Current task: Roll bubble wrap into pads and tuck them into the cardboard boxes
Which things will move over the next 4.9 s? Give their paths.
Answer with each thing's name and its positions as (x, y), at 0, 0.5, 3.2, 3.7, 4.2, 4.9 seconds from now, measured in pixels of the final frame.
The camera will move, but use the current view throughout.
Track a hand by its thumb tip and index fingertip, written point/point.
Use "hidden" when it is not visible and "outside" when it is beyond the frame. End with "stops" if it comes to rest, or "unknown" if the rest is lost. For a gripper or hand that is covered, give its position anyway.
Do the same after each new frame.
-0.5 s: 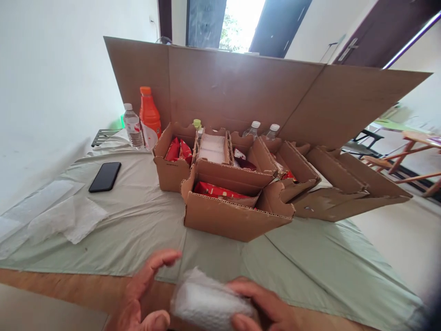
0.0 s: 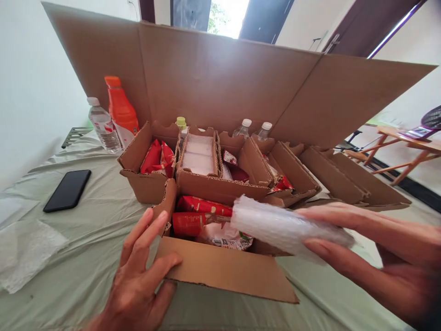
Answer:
bubble wrap strip rolled into a pad: (286, 228) (252, 218) hidden hidden hidden hidden
cardboard box with red packets and a red tube: (220, 239) (220, 241) (15, 261) (78, 180) (92, 162) (85, 165)
crumpled bubble wrap sheet: (28, 250) (28, 250) (28, 250) (28, 250) (28, 250) (16, 243)
left hand: (161, 266)/(179, 263) (163, 264)/(178, 263) outside/(14, 319) (123, 227)/(85, 209) (128, 206)/(106, 186) outside
right hand: (308, 235)/(295, 214) (266, 217)/(257, 210) (107, 226)/(111, 191) (122, 235)/(121, 215) (123, 228)/(121, 215) (125, 228)/(119, 221)

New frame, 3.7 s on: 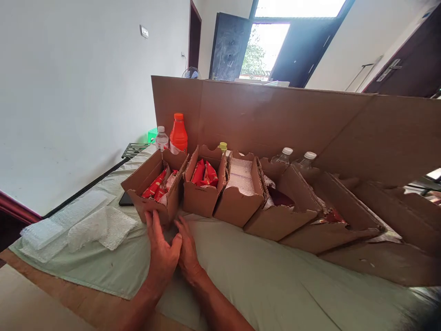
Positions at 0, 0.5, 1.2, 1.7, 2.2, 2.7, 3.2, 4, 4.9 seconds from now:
cardboard box with red packets and a red tube: (157, 187) (168, 175) (164, 178) stops
cardboard box with white pads: (241, 189) (241, 189) (241, 189) (241, 189) (241, 189) (241, 189) (241, 189) (244, 192) (250, 198)
crumpled bubble wrap sheet: (105, 228) (105, 228) (104, 225) (75, 211) (66, 222) (75, 221) (75, 221) (75, 221) hidden
left hand: (176, 230)/(155, 208) (180, 213)/(166, 193) (86, 207)/(86, 202) (60, 210)/(57, 211) (55, 220)/(40, 229) (186, 206)/(195, 190) (184, 188)/(185, 190) (235, 193)/(238, 195) (248, 214)/(251, 198)
right hand: (171, 237)/(171, 220) (175, 231)/(172, 219) (175, 232)/(170, 224) (173, 232)/(168, 230) (174, 234)/(167, 231) (214, 229)/(211, 215) (204, 221)/(208, 201) (240, 241)/(246, 218) (250, 263)/(246, 241)

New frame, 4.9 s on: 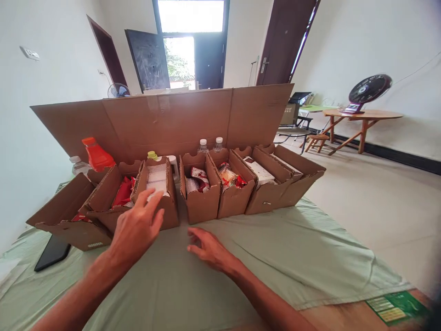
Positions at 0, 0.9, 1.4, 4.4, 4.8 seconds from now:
cardboard box with dark maroon packets: (201, 188) (190, 189) (187, 187) stops
cardboard box with colorful snack packets: (233, 184) (233, 184) (230, 186) (220, 181) (220, 181)
left hand: (160, 208)/(163, 193) (180, 201)/(184, 188) (224, 195)/(232, 182) outside/(100, 307) (102, 268)/(108, 255)
right hand: (188, 246)/(184, 229) (204, 233)/(205, 210) (240, 222)/(245, 204) (243, 228)/(240, 228) (189, 231)/(183, 225)

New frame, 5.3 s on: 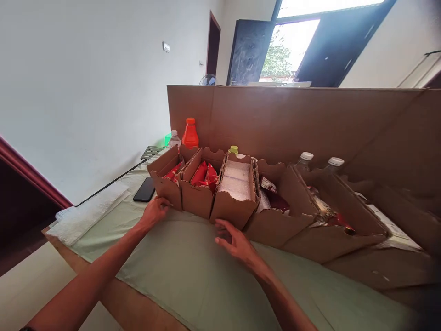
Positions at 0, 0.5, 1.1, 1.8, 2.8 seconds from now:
black smartphone: (145, 189) (145, 189) (146, 186) (136, 215) (161, 250)
left hand: (171, 205)/(170, 201) (164, 224)/(165, 219) (146, 194)/(142, 189) (139, 211)/(134, 205) (162, 266)/(145, 232)
right hand: (216, 236)/(212, 219) (214, 243)/(212, 233) (219, 254)/(215, 254) (215, 255)/(211, 254) (185, 253)/(178, 252)

